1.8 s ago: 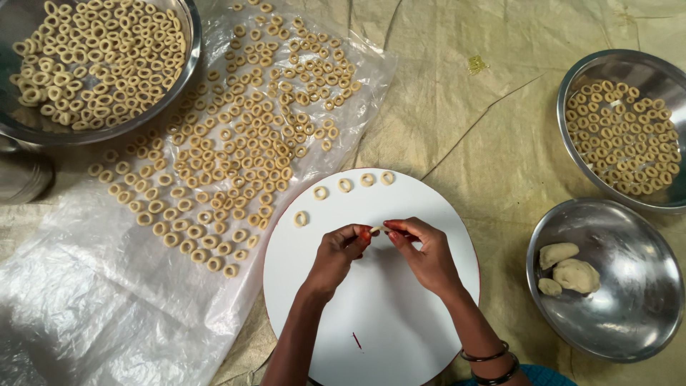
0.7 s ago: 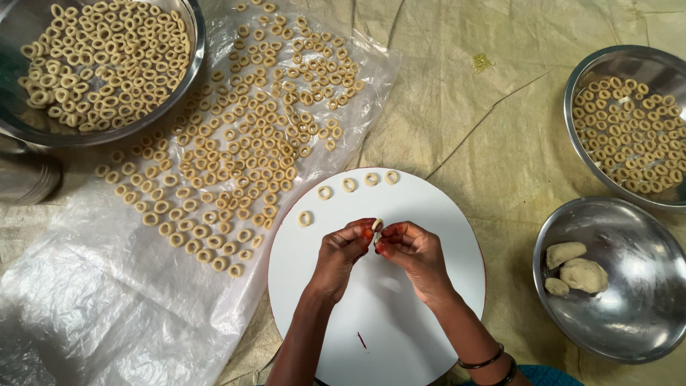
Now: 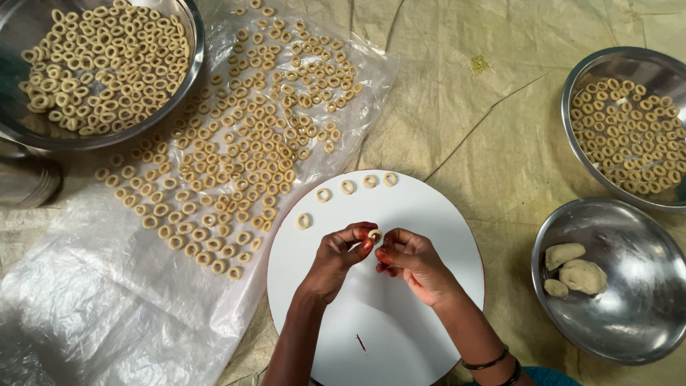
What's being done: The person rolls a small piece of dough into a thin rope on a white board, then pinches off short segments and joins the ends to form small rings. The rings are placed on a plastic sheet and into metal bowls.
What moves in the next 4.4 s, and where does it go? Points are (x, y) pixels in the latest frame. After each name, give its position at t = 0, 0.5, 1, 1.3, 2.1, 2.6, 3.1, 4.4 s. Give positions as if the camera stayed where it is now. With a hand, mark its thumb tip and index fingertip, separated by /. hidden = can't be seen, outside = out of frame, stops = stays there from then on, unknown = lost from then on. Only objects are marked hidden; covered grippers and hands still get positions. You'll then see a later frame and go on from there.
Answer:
left hand: (373, 244)/(374, 244) (365, 238)/(373, 233) (370, 242)/(371, 237) (368, 235)/(370, 230) (367, 231)/(373, 232) (368, 236)/(373, 238) stops
right hand: (382, 252)/(388, 247) (385, 242)/(384, 235) (381, 243)/(380, 236) (380, 239)/(380, 233) (384, 237)/(383, 230) (383, 238)/(382, 232) (379, 240)/(376, 236) (385, 233)/(378, 227)

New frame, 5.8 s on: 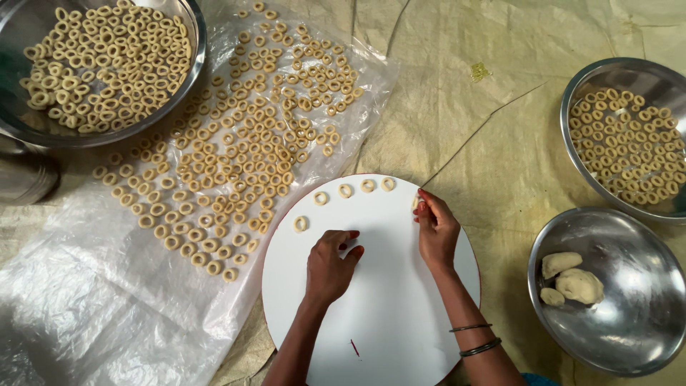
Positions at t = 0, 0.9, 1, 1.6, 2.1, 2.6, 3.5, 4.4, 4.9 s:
small dough ring: (301, 223) (301, 223) (301, 223) (301, 223) (301, 223) (301, 223) (301, 223) (301, 223) (278, 216)
small dough ring: (320, 198) (320, 198) (320, 198) (320, 198) (343, 181) (258, 174) (101, 162) (120, 172) (120, 172)
left hand: (359, 250)/(354, 236) (251, 268)/(246, 255) (230, 279)/(226, 265) (147, 278)/(147, 262) (95, 297)/(99, 280) (97, 289)/(98, 270) (110, 273)/(116, 255) (104, 266)/(112, 249) (161, 251)/(162, 225)
right hand: (422, 203)/(420, 191) (420, 192)/(424, 189) (422, 196)/(427, 191) (356, 208)/(356, 201) (333, 195)/(337, 186) (291, 180)/(295, 174) (81, 174)/(79, 169) (89, 178)/(83, 173) (257, 170)/(255, 160)

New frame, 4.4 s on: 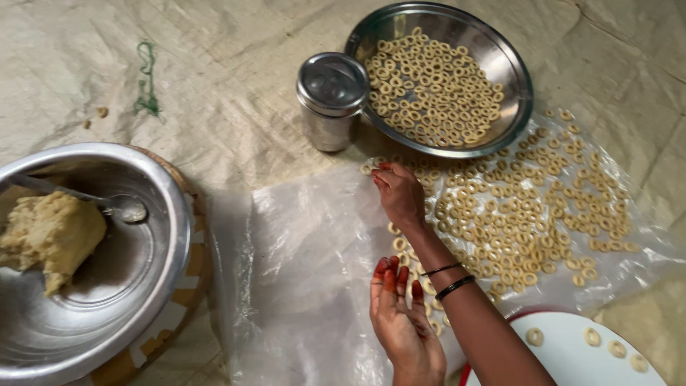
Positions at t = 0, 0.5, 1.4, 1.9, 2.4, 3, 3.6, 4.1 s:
small dough ring: (535, 337) (514, 319) (480, 289) (380, 191) (375, 200) stops
small dough ring: (592, 337) (592, 337) (592, 337) (592, 337) (592, 337) (592, 337) (597, 368) (442, 257)
left hand: (386, 277)/(387, 262) (428, 296)/(428, 268) (411, 286)/(413, 270) (394, 283)/(398, 267) (397, 282)/(400, 267) (474, 304)/(488, 289) (472, 316)/(480, 299) (429, 295)/(428, 280)
right hand: (376, 179)/(374, 172) (535, 281)/(535, 271) (485, 294)/(489, 280) (380, 190)/(384, 183) (383, 187)/(382, 182) (560, 356)/(568, 350) (604, 376)/(613, 372) (448, 263)/(452, 253)

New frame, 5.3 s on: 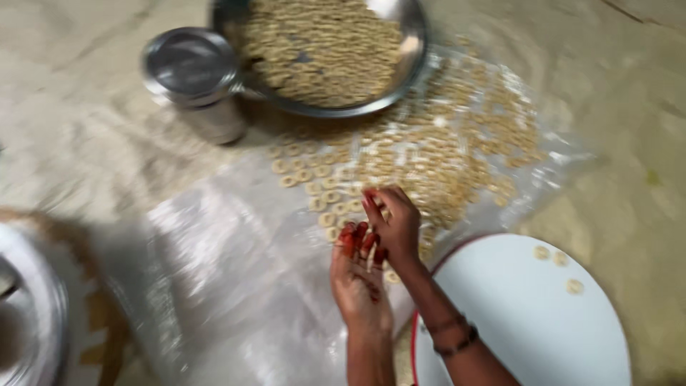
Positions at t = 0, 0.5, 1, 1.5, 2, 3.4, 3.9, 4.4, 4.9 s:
small dough ring: (541, 253) (541, 253) (510, 249) (295, 200) (284, 196) (286, 205) stops
small dough ring: (561, 258) (561, 258) (561, 258) (561, 258) (561, 258) (482, 239) (292, 220) (293, 219) (288, 222)
left hand: (343, 243)/(351, 224) (413, 248)/(425, 240) (372, 247)/(377, 234) (311, 261)/(302, 247) (302, 265)/(294, 254) (388, 250)/(381, 234) (298, 278)/(286, 269) (321, 279)/(295, 265) (362, 248)/(377, 232)
right hand: (366, 200)/(369, 191) (554, 270)/(558, 261) (514, 251)/(519, 246) (297, 200)/(299, 191) (286, 190)/(288, 182) (488, 242)/(491, 235) (292, 218)/(293, 212) (295, 216)/(295, 210) (465, 269)/(471, 261)

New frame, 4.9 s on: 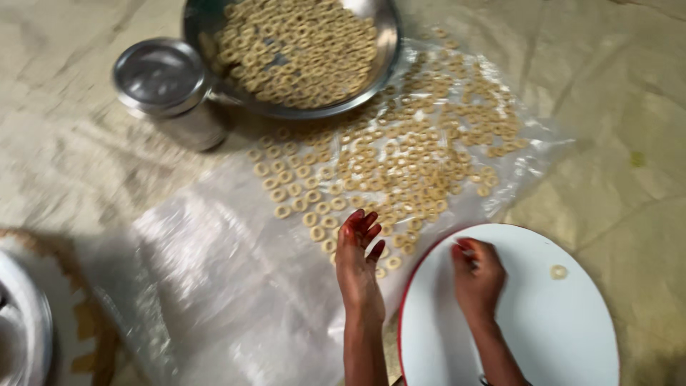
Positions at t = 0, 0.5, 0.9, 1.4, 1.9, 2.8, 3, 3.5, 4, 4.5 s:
small dough ring: (558, 272) (566, 268) (509, 259) (287, 223) (276, 217) (298, 219) stops
small piece of dough: hidden outside outside outside outside outside outside outside outside (651, 367)
left hand: (344, 229)/(362, 214) (383, 222)/(396, 216) (327, 236)/(329, 220) (240, 274)/(231, 262) (242, 271)/(234, 259) (306, 240)/(307, 228) (371, 237)/(369, 226) (480, 350)/(471, 274) (481, 381)/(475, 291) outside/(474, 296)
right hand: (455, 248)/(461, 240) (557, 266)/(565, 260) (508, 260)/(513, 254) (292, 224)/(293, 215) (281, 213)/(280, 207) (521, 307)/(525, 296) (521, 306)/(525, 294) (522, 290)/(530, 283) (558, 290)/(566, 280) (607, 344)/(625, 352)

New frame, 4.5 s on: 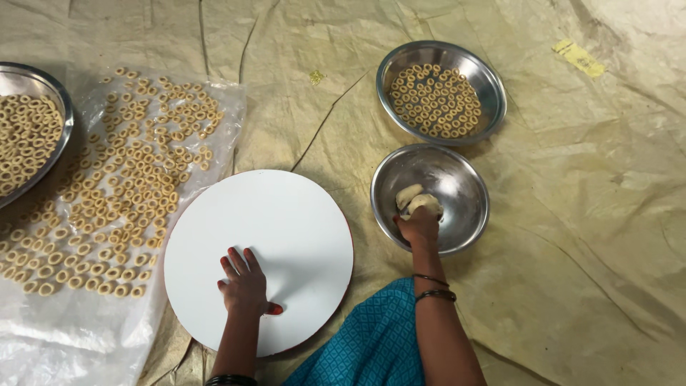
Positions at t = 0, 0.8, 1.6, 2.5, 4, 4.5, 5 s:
small piece of dough: (405, 216) (330, 234) (277, 281) hidden (225, 224) (277, 264) (237, 227)
left hand: (282, 317)/(243, 250) (292, 310)/(258, 269) (294, 331)/(248, 273) (249, 260)/(225, 239) (233, 259)/(205, 243) stops
right hand: (393, 218)/(413, 215) (337, 225)/(332, 217) (284, 285)/(291, 252) (242, 205)/(250, 176) (229, 186)/(234, 160) (263, 292)/(260, 262) (240, 196)/(244, 171)

